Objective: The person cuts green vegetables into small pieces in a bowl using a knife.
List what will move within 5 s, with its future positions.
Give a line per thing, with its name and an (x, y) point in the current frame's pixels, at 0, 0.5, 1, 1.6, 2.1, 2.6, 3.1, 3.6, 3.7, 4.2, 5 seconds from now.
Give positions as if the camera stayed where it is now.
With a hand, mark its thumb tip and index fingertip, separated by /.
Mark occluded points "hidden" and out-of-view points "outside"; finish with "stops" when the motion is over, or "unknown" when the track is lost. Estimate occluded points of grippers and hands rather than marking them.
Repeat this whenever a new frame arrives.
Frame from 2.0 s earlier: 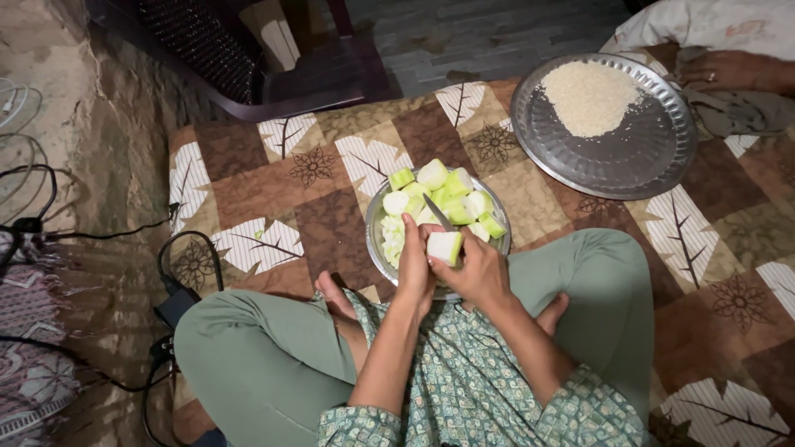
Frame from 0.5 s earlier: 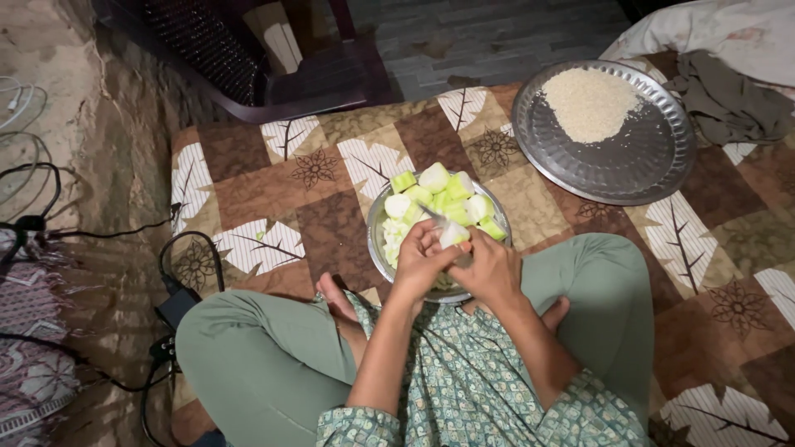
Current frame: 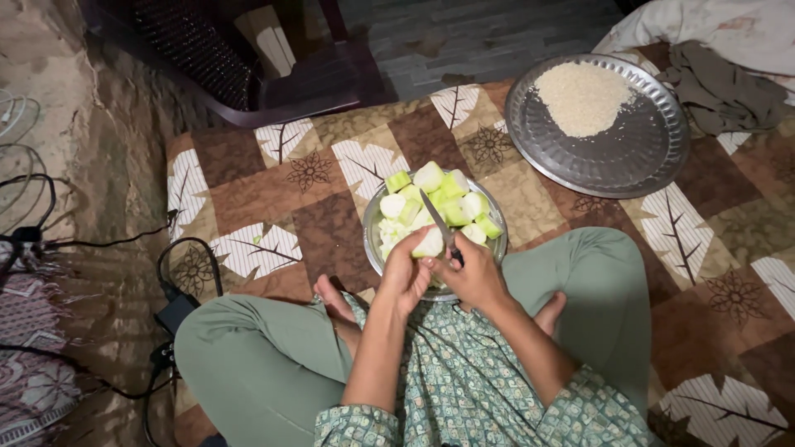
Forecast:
small knife with dark handle: (442, 227) (439, 232) (417, 242) (431, 228) (422, 234) (414, 244) (430, 226) (418, 234) (416, 241) (426, 232) (418, 237)
left hand: (422, 229)/(441, 228) (425, 235)/(436, 240) (414, 236)/(427, 233) (417, 238)/(426, 252) (415, 238)/(429, 243) (413, 234)/(425, 238) (419, 239)/(431, 247) (416, 240)/(428, 246) (410, 236)/(425, 234) stops
right hand: (427, 262)/(450, 253) (425, 261)/(445, 257) (422, 256)/(431, 270) (416, 263)/(438, 257) (419, 259)/(428, 255) (421, 257)/(432, 272) (416, 262)/(438, 254) (422, 257)/(429, 261) (422, 256)/(429, 266) (416, 266)/(439, 256) (422, 260)/(426, 244)

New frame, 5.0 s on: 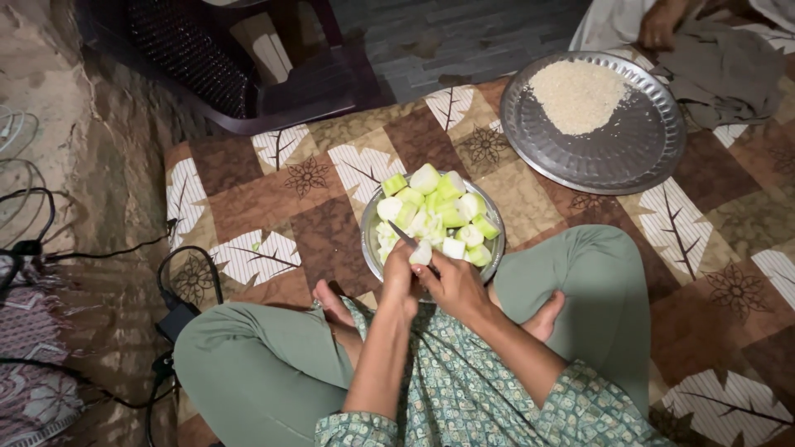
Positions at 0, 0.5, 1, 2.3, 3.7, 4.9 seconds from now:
small knife with dark handle: (411, 242) (405, 256) (424, 232) (417, 242) (425, 234) (430, 226)
left hand: (414, 242)/(422, 233) (411, 237)/(413, 241) (419, 238)/(422, 244) (412, 241)/(421, 231) (440, 241)/(443, 239) (423, 239)/(425, 237)
right hand: (415, 265)/(420, 248) (414, 267)/(420, 273) (413, 272)/(437, 254) (415, 269)/(435, 267) (433, 262)/(441, 242) (438, 240)/(450, 267)

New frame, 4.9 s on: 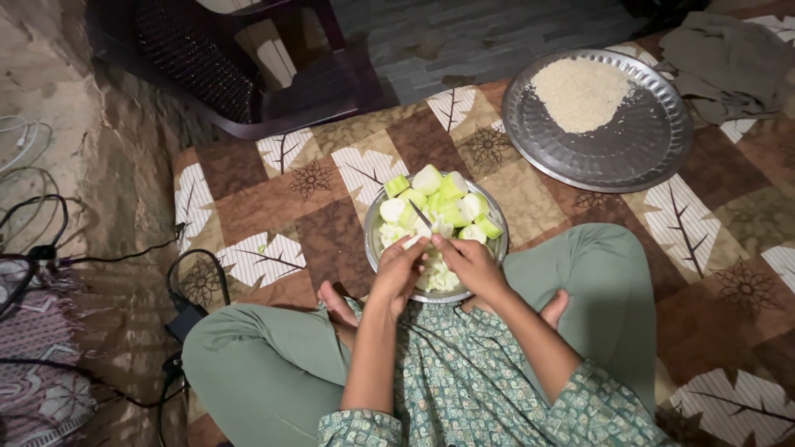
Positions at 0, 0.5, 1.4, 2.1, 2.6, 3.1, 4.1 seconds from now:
right hand: (438, 240)/(450, 267) (433, 245)/(439, 253) (437, 241)/(441, 264) (438, 239)/(443, 268) (431, 245)/(426, 264) (426, 254)/(434, 263) (423, 257)/(424, 254)

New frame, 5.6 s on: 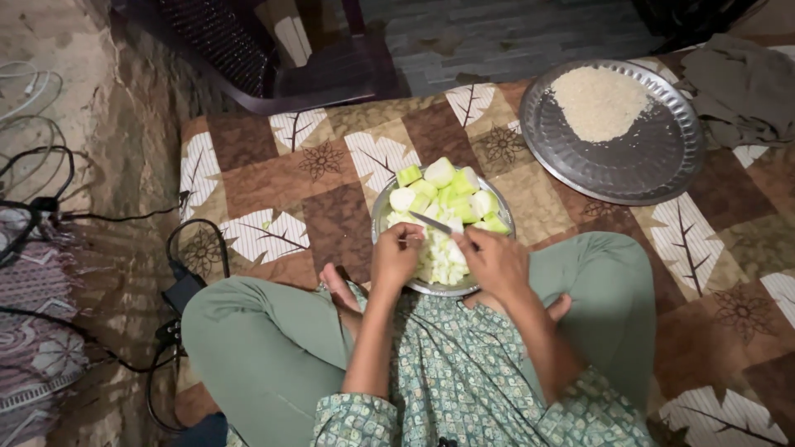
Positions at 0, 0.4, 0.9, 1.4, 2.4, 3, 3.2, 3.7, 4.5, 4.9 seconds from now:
small knife with dark handle: (442, 227) (471, 220) (444, 244) (470, 233) (438, 242) (450, 228) (449, 229) (441, 238) (444, 228) (433, 241)
peeled pale green gourd chunk: (466, 243) (466, 243) (460, 251) (455, 238) (444, 243) stops
left hand: (415, 236)/(419, 233) (438, 260)/(439, 248) (450, 268)/(443, 253) (441, 232)/(447, 234) (430, 227)/(442, 232) stops
right hand: (456, 234)/(470, 247) (476, 234)/(496, 234) (459, 268)/(462, 221) (478, 225)/(465, 223) (437, 258)/(447, 250) (434, 262)/(455, 244) (435, 263)/(450, 235) (436, 261)/(449, 249) (435, 260)/(447, 236) (437, 256)/(451, 258)

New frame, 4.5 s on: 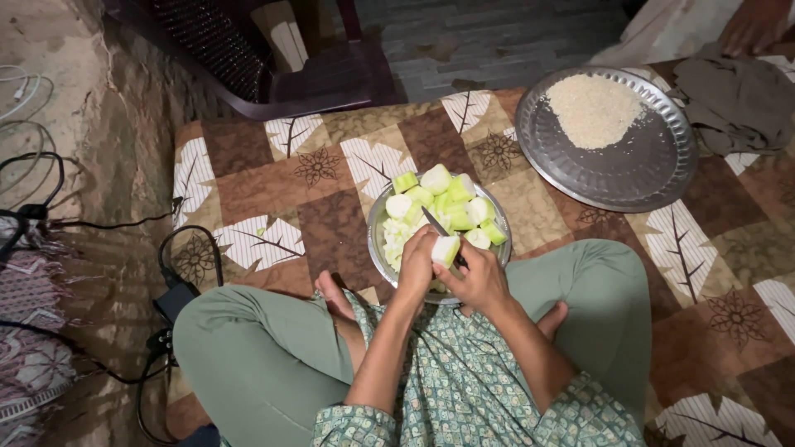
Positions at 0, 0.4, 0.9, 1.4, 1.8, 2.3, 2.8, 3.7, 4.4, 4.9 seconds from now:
small knife with dark handle: (443, 232) (432, 245) (444, 229) (433, 241) (454, 225) (448, 223) (456, 227) (449, 229) (438, 241) (424, 246)
left hand: (432, 234)/(443, 238) (429, 230)/(442, 236) (433, 233)/(441, 237) (422, 224)/(442, 238) (432, 233)/(441, 237) (436, 234)/(449, 233) (462, 240)/(459, 230) (435, 228)/(441, 239) (430, 229)/(437, 233) (421, 230)/(430, 235)
right hand: (434, 265)/(446, 241) (436, 261)/(449, 263) (435, 264)/(450, 245) (436, 259)/(448, 255) (434, 258)/(461, 245) (443, 253)/(460, 237) (451, 253)/(464, 238) (430, 266)/(445, 252) (432, 262)/(434, 261) (429, 258)/(429, 274)

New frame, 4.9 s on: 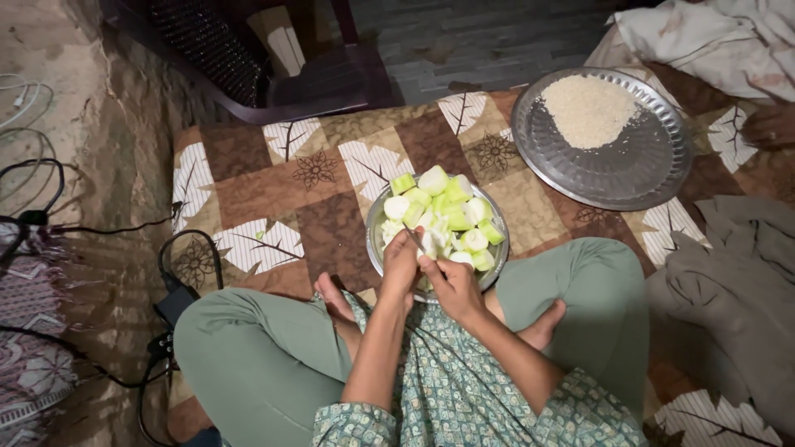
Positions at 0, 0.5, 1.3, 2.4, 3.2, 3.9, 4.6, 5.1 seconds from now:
small knife with dark handle: (420, 247) (434, 233) (421, 247) (431, 233) (415, 253) (428, 236) (413, 254) (429, 230)
right hand: (425, 259)/(426, 275) (421, 262)/(429, 248) (424, 258)/(425, 272) (421, 263)/(436, 253) (422, 262)/(431, 275) (422, 263)/(433, 253) (422, 265)/(431, 276) (421, 265)/(435, 249)

